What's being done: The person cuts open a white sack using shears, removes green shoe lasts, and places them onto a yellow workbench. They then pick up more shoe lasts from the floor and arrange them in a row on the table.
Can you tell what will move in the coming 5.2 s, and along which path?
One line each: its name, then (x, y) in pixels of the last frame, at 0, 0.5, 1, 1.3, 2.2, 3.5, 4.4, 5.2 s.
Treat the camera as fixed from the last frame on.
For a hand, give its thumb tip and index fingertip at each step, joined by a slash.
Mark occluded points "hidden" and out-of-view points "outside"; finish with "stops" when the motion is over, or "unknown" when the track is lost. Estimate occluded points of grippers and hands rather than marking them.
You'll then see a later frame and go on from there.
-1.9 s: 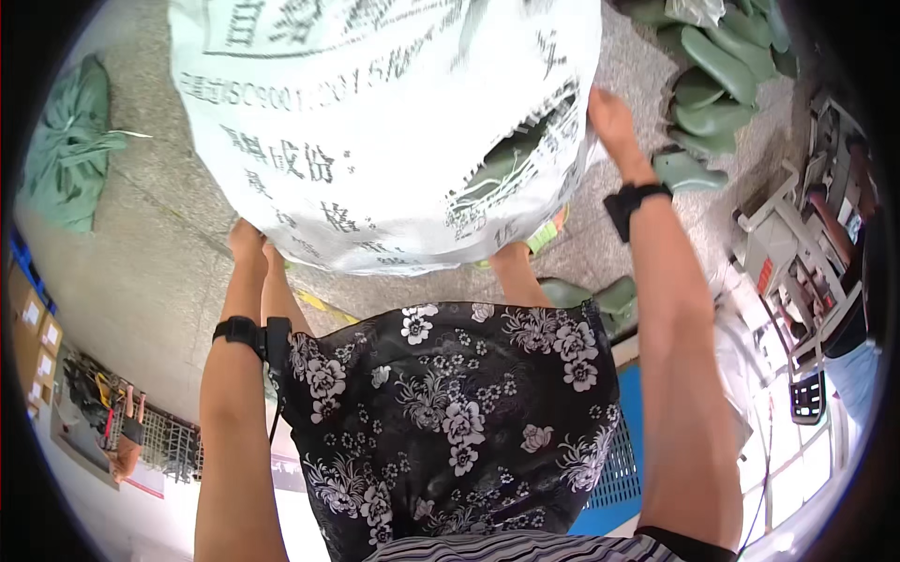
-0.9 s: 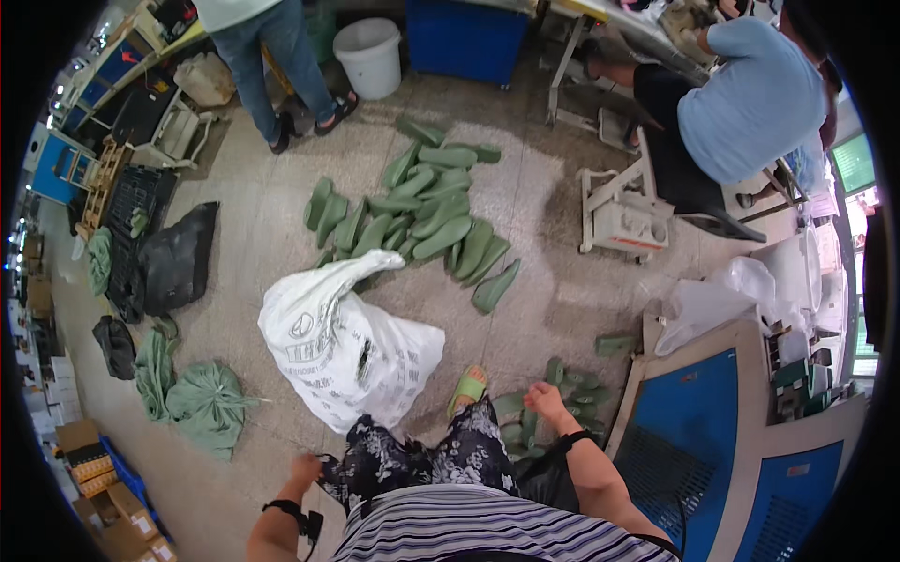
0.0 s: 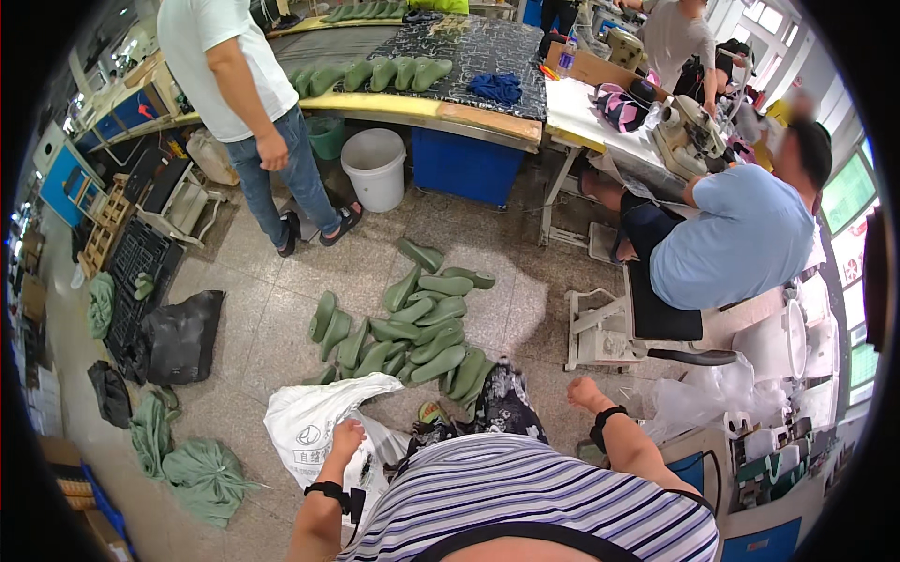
white woven sack with printed text: (321, 429) (321, 429) (321, 429) (321, 429) (321, 429) (321, 429) (367, 480) (343, 477)
orange and yellow shears: (547, 72) (547, 72) (547, 72) (543, 82) (513, 154) (373, 429) (383, 481) (359, 483)
left hand: (360, 429)/(361, 424) (420, 233)/(415, 232) (473, 108)/(463, 98) (471, 113)/(460, 103) (438, 282)/(433, 280) (382, 531)/(381, 529) (363, 477)/(350, 472) (346, 486)/(345, 487)
right hand: (569, 390)/(568, 396) (549, 154)/(545, 164) (552, 79)/(557, 78) (544, 88)/(541, 88) (516, 171)/(505, 163) (363, 432)/(382, 436) (378, 479)/(389, 485) (354, 486)/(370, 488)

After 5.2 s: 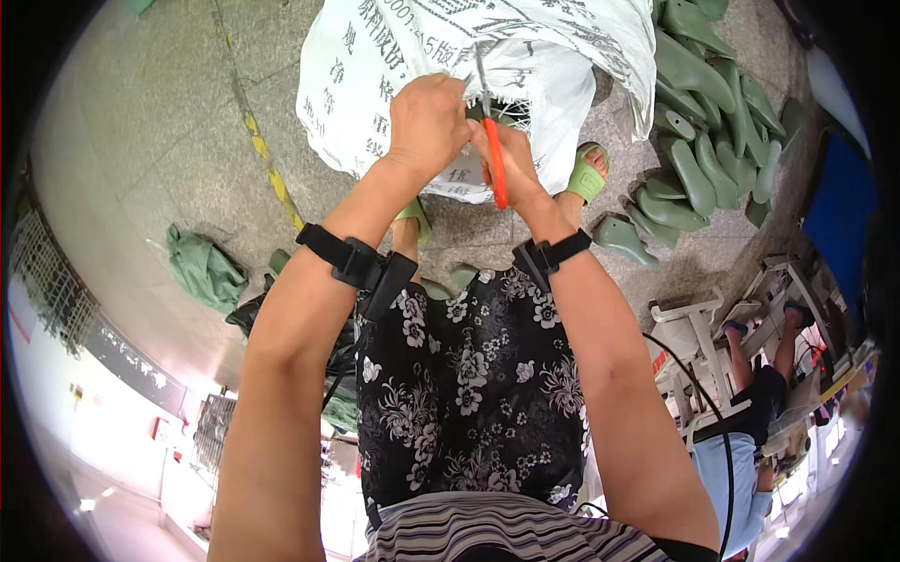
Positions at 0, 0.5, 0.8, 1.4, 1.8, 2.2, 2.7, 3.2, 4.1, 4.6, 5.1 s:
white woven sack with printed text: (464, 77) (470, 81) (480, 90) (494, 64) (490, 64) (494, 63) (513, 54) (513, 52) (491, 39) (486, 44) (490, 74)
orange and yellow shears: (491, 138) (498, 194) (500, 159) (509, 169) (508, 176) (484, 120) (526, 143) (478, 84) (529, 50) (504, 43) (633, 104)
left hand: (456, 106)/(452, 107) (464, 123)/(459, 125) (466, 115)/(469, 115) (450, 109)/(446, 84) (468, 49)/(479, 32) (464, 63)/(460, 61) (393, 98)/(388, 104) (400, 69)/(402, 78) (496, 14)/outside (458, 57)/(454, 56) (339, 58)/(355, 36)
right hand: (469, 125)/(478, 157) (483, 189)/(469, 192) (483, 161)/(472, 175) (500, 166)/(476, 176) (506, 166)/(474, 175) (489, 97)/(453, 115) (512, 125)/(494, 140) (490, 64)/(450, 107) (550, 29)/(500, 54) (537, 7)/(480, 29) (622, 87)/(640, 105)

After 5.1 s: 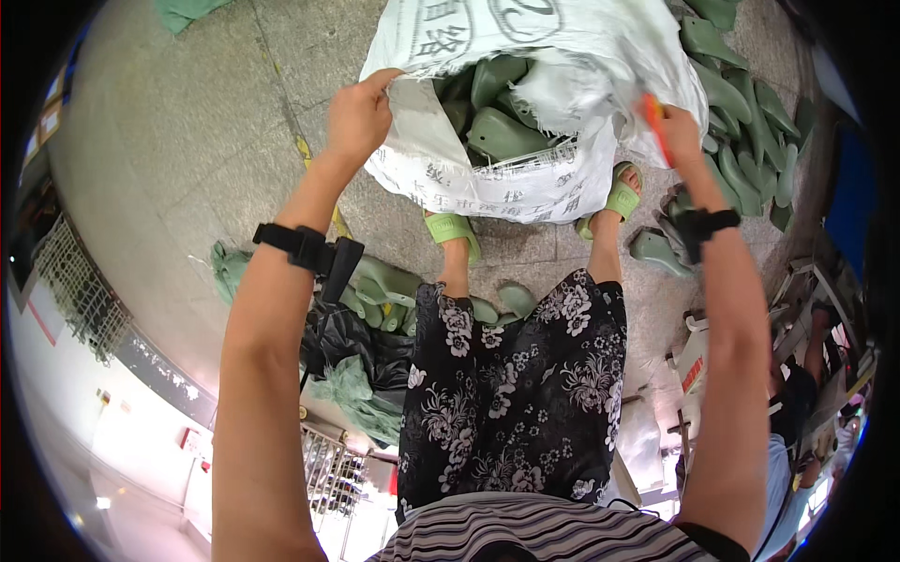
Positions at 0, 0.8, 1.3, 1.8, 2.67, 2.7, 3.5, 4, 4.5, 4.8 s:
white woven sack with printed text: (520, 101) (485, 128) (488, 134) (495, 137) (534, 127) (534, 127) (552, 147) (538, 146) (532, 125) (558, 106)
orange and yellow shears: (652, 119) (517, 149) (585, 195) (481, 158) (647, 366) (643, 374) (661, 343) (552, 138) (597, 156) (612, 153)
left hand: (385, 90)/(398, 70) (435, 165)/(432, 172) (403, 179)/(405, 177) (419, 160)/(421, 160) (378, 267)/(381, 255) (372, 280)/(374, 267) (531, 254)/(531, 237) (514, 190)/(525, 170) (518, 144)/(540, 118) (518, 159)/(539, 119)
right hand: (641, 104)/(660, 120) (520, 156)/(503, 132) (583, 205)/(580, 187) (485, 179)/(482, 159) (641, 368)/(658, 366) (635, 381)/(652, 378) (647, 348)/(659, 342) (546, 148)/(562, 133) (591, 168)/(603, 154) (603, 162)/(618, 158)

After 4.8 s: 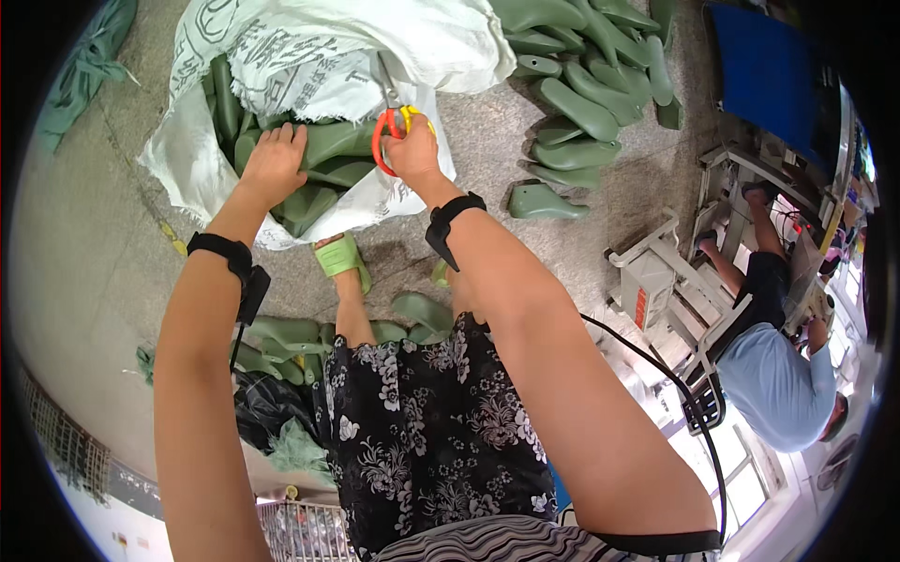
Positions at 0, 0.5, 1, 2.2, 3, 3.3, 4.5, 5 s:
white woven sack with printed text: (316, 105) (302, 98) (299, 120) (265, 87) stops
orange and yellow shears: (395, 124) (388, 127) (391, 142) (508, 258) (682, 353) (761, 326) hidden hidden
left hand: (296, 176)/(302, 127) (290, 160)/(295, 126) (300, 151)/(297, 126) (317, 280)/(310, 260) (359, 350)/(345, 323) (363, 280)/(356, 247) (642, 457)/(641, 451) (569, 461)/(571, 469)
right hand: (387, 138)/(405, 127) (378, 138)/(397, 125) (375, 158)/(393, 150) (500, 272)/(508, 257) (679, 356)/(685, 345) (761, 334)/(763, 319) unknown

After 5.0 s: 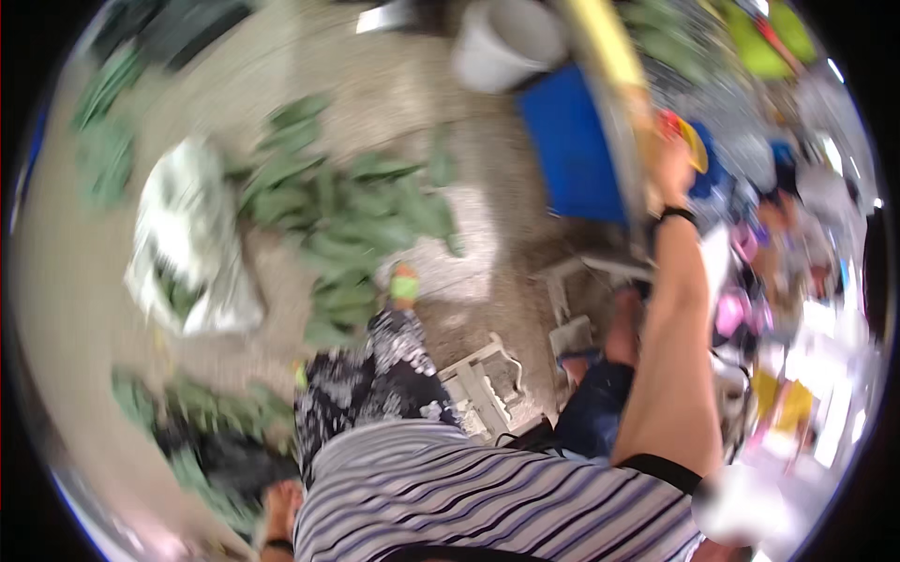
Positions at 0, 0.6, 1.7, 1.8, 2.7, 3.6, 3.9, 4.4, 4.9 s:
white woven sack with printed text: (190, 242) (190, 242) (190, 242) (190, 242) (182, 256) (178, 268) (169, 277) (149, 307) (140, 331)
orange and yellow shears: (679, 138) (750, 218) hidden hidden hidden hidden hidden hidden hidden
left hand: (289, 481)/(291, 488) (282, 442)/(284, 439) (200, 463)/(203, 456) (191, 452)/(195, 445) (141, 411)/(140, 408) (118, 328)/(120, 321) (109, 347)/(110, 340) (102, 393)/(101, 386) (89, 417)/(89, 411)
right hand: (649, 138)/(654, 130) (753, 209)/(756, 208) (196, 280)/(207, 259) (193, 260)/(209, 238) (130, 293)/(139, 292) (110, 350)/(114, 344) (104, 368)/(106, 362) (97, 408)/(98, 402) (86, 429)/(88, 425)

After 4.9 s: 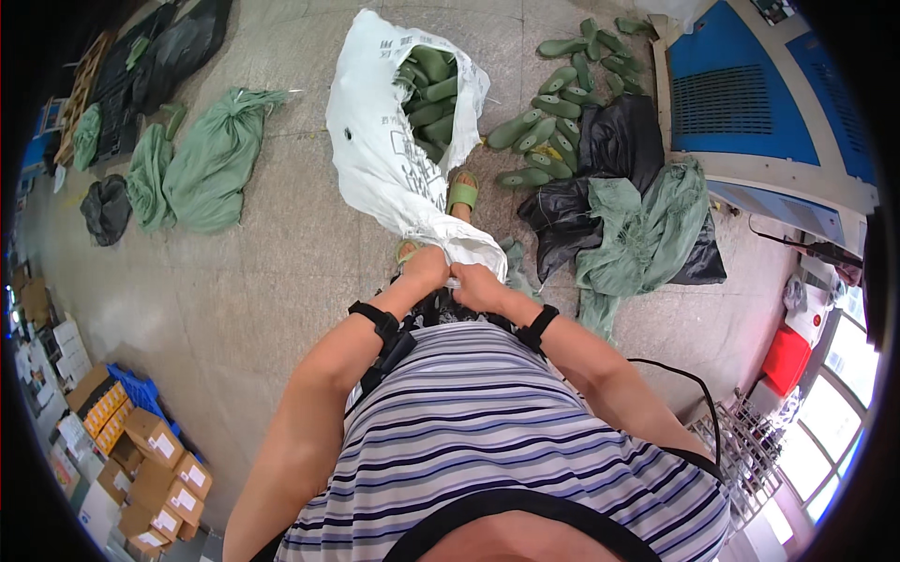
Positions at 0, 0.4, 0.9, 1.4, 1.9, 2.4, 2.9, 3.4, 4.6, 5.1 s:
white woven sack with printed text: (405, 133) (399, 127) (391, 115) (423, 109) stops
green shoe last: (512, 129) (512, 129) (512, 129) (512, 129) (512, 129) (514, 131) (512, 109) outside outside outside
left hand: (442, 263)/(434, 260) (377, 244)/(374, 248) (419, 144)/(413, 144) (582, 50)/(577, 47) (538, 105)/(534, 107) (505, 150)/(500, 152) (479, 144)/(474, 146) (499, 136)/(496, 148) (488, 156)/(489, 160) (512, 158)/(511, 159)
right hand: (457, 284)/(452, 273) (460, 206)/(448, 194) (546, 172)/(543, 165) (612, 217)/(607, 218) (532, 141)/(528, 147) (504, 128)/(513, 141) (521, 102)/(527, 106) (496, 21)/(494, 23) (534, 256)/(536, 263) (597, 193)/(596, 201)

